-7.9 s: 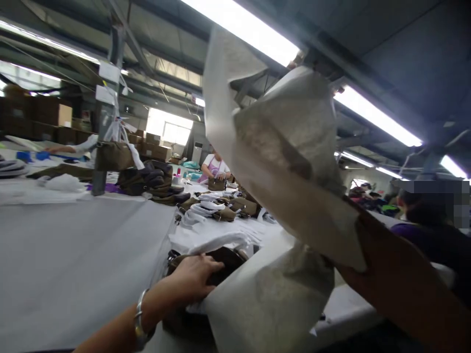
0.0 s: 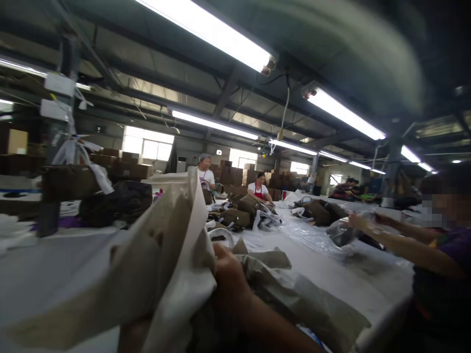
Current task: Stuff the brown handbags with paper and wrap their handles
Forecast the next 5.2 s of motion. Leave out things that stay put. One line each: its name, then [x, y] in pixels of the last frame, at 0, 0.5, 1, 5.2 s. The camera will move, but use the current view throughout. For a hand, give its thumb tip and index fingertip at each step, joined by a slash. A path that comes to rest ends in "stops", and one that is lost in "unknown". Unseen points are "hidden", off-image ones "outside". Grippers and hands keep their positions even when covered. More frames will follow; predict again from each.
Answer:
sheet of stuffing paper: [162, 265] [191, 266] [219, 262] hidden
right hand: [196, 267]/[188, 258] [186, 329]/[209, 240] [233, 279]/[234, 242] outside

